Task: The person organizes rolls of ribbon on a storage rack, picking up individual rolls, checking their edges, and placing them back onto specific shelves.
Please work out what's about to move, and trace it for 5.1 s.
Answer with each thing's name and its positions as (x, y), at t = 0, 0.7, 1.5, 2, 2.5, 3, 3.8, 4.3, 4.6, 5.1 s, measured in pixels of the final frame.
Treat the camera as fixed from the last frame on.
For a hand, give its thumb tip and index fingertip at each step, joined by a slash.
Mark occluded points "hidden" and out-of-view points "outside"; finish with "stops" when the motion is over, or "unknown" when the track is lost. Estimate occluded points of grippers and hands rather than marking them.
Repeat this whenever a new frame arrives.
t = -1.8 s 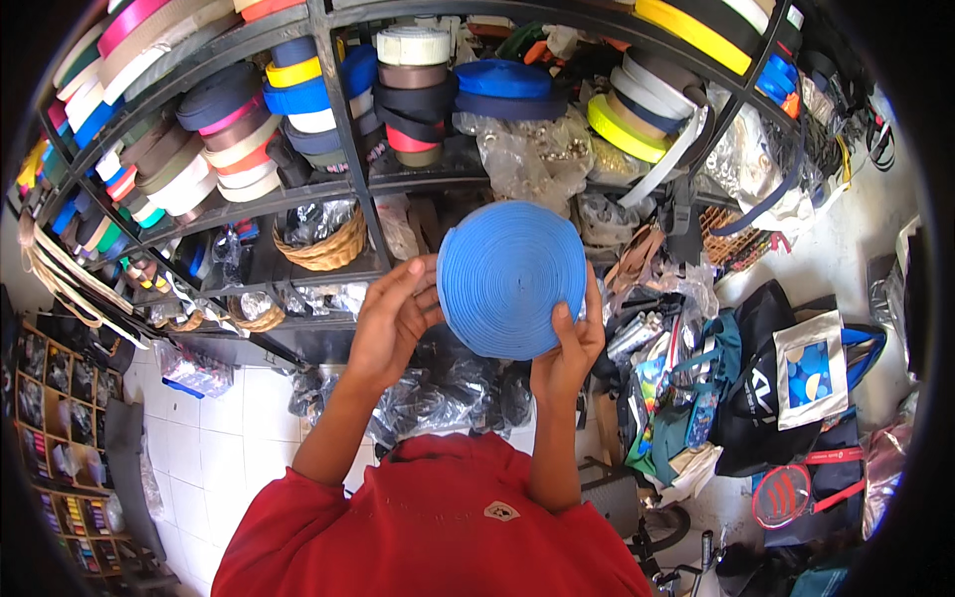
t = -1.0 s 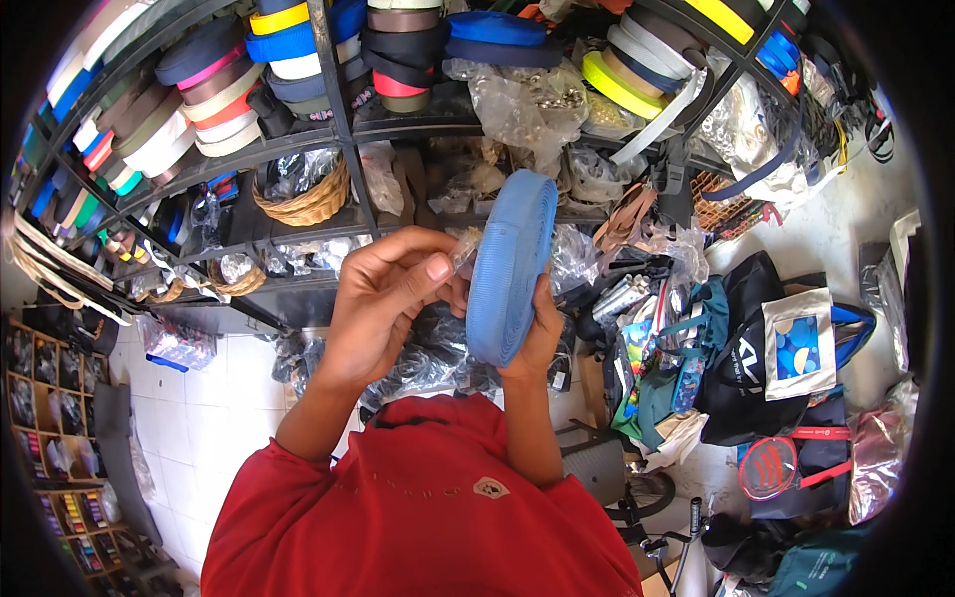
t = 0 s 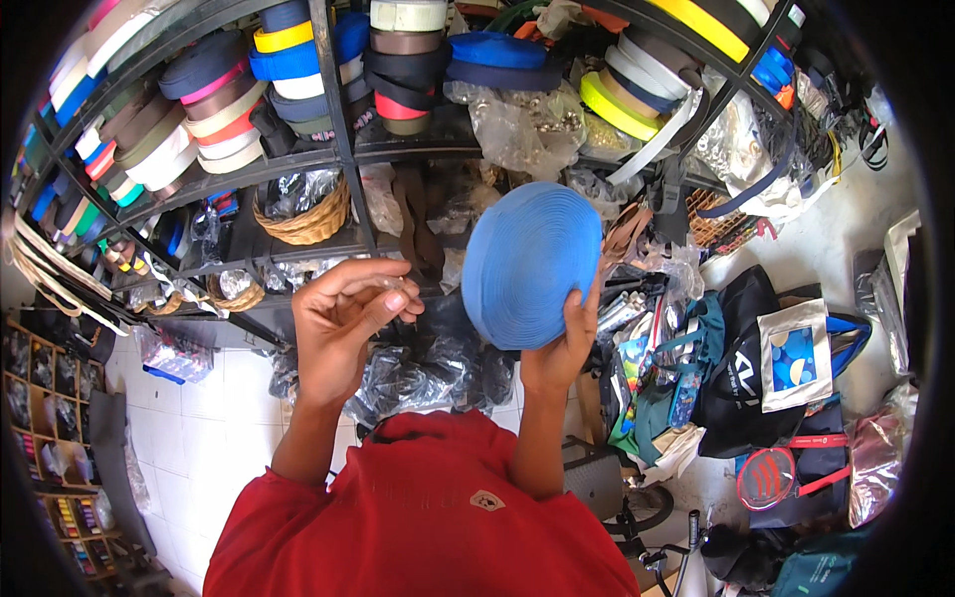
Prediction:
light blue ribbon roll: (533, 266) (506, 261) (494, 287) (578, 90) (514, 166) (502, 223) (512, 252) stops
small piece of clear tape: (394, 285) (381, 263) (368, 269) (382, 282) (422, 111) (419, 164) (435, 215) (432, 249) (441, 259) (442, 261)
left hand: (401, 297)/(400, 267) (392, 282)/(367, 252) (389, 285)/(367, 250) (392, 291)/(369, 264) (425, 128)/(409, 98) (420, 180)/(407, 151) (422, 240)/(425, 191) (433, 269)/(430, 240) (437, 276)/(435, 247) (434, 277)/(433, 251)
right hand: (575, 289)/(586, 249) (555, 284)/(578, 243) (549, 298)/(554, 253) (632, 97)/(630, 86) (575, 168)/(575, 143) (564, 211)/(546, 182) (567, 227)/(540, 198) (562, 230)/(533, 205) (567, 227)/(537, 205) (570, 228)/(536, 204)

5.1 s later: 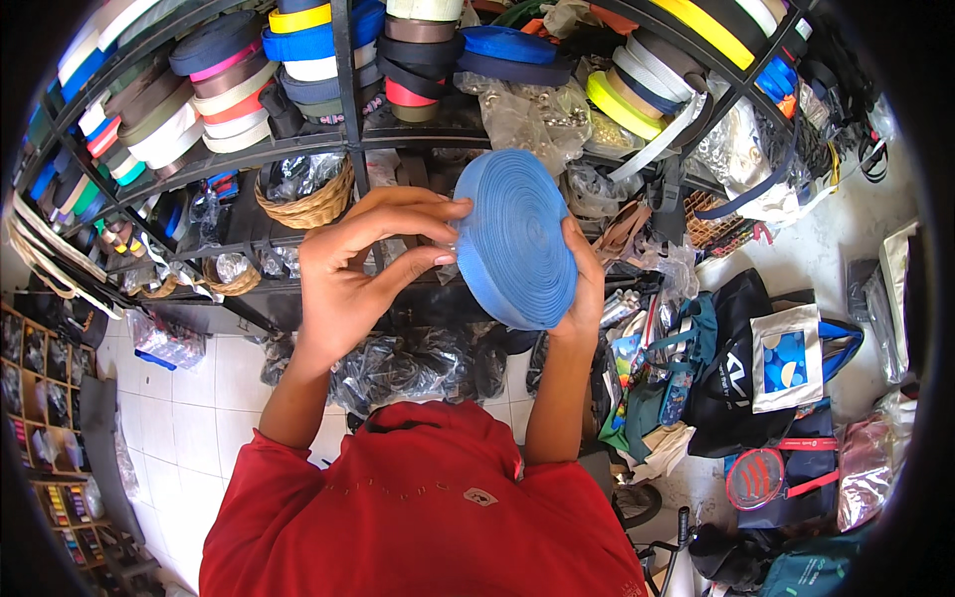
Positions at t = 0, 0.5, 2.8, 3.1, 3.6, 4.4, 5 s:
light blue ribbon roll: (515, 239) (520, 241) (510, 256) stops
small piece of clear tape: (451, 243) hidden (457, 276) (455, 267) (454, 263) (465, 264) (450, 253)
left hand: (442, 259)/(444, 232) (459, 290)/(464, 244) (440, 292)/(469, 249) (439, 281)/(469, 242) (440, 289)/(460, 234) (457, 298)/(455, 281) (434, 287)/(434, 276)
right hand: (573, 220)/(539, 196) (578, 224)/(544, 200) (562, 237)/(532, 217) (560, 238)/(528, 218) (554, 240)/(521, 216) (565, 237)/(526, 218) (557, 245)/(528, 222)

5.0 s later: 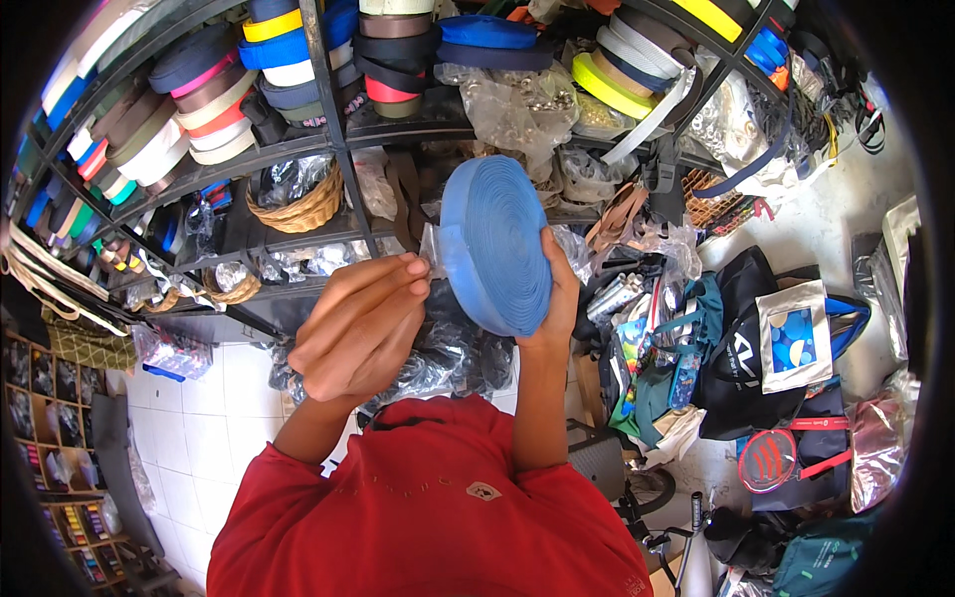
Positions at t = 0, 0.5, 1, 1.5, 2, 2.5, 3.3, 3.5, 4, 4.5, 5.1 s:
light blue ribbon roll: (497, 246) (492, 252) (480, 262) (476, 266) (478, 275) (469, 270) (470, 274) (469, 275) (468, 276) (475, 275) (468, 284)
small piece of clear tape: (433, 248) (411, 251) (410, 225) (407, 237) hidden hidden hidden (448, 268) (453, 280) (458, 291) (453, 297)
left hand: (419, 284)/(416, 273) (390, 263)/(392, 231) (409, 240)/(404, 212) (411, 254)/(400, 228) (399, 264)/(388, 235) (432, 282)/(440, 249) (431, 284)/(431, 262) (434, 290)/(429, 265) (435, 301)/(448, 282) (440, 304)/(452, 287) (393, 290)/(416, 286)
right hand: (549, 233)/(519, 210) (545, 234)/(512, 214) (537, 237)/(505, 217) (528, 242)/(502, 219) (526, 247)/(500, 220) (522, 252)/(531, 219) (519, 255)/(528, 227) (514, 256)/(523, 227) (513, 256)/(525, 227) (516, 260)/(529, 231) (509, 263)/(514, 237)

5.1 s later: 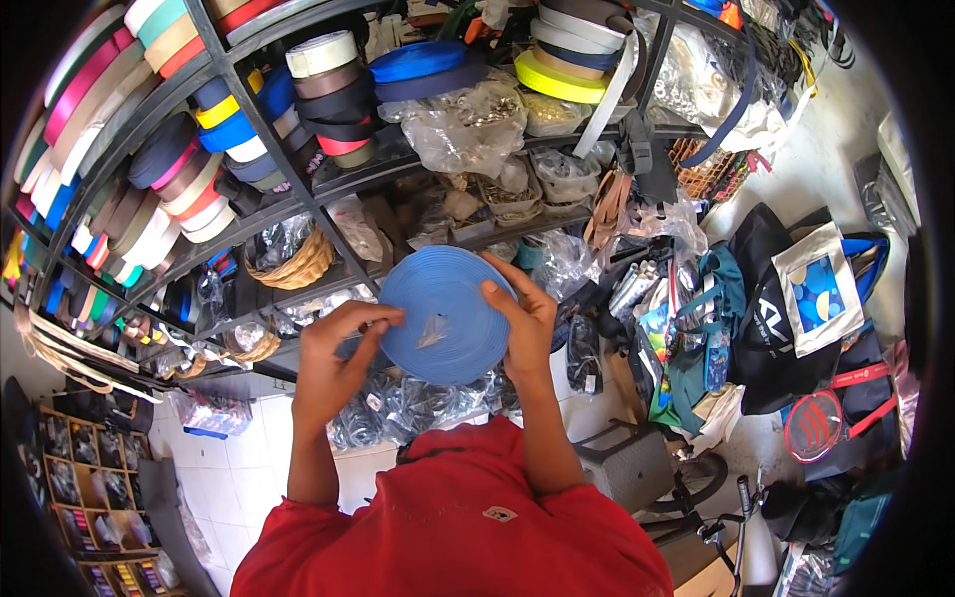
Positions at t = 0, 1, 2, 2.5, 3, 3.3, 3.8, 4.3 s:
light blue ribbon roll: (445, 315) (510, 79) (427, 50) (441, 43) (432, 44) (424, 47) (422, 47) (380, 52)
left hand: (374, 333)/(392, 326) (365, 399)/(364, 389) (285, 397)/(282, 384) (300, 418)/(300, 404) (314, 428)/(312, 416) (319, 425)/(318, 413) (328, 421)/(328, 409) (332, 416)/(333, 404)
right hand: (484, 286)/(487, 258) (555, 61)/(553, 61) (451, 18)/(477, 30) (463, 14)/(491, 21) (434, 39)/(464, 9) (422, 68)/(451, 23) (417, 67)/(449, 22) (345, 74)/(369, 17)

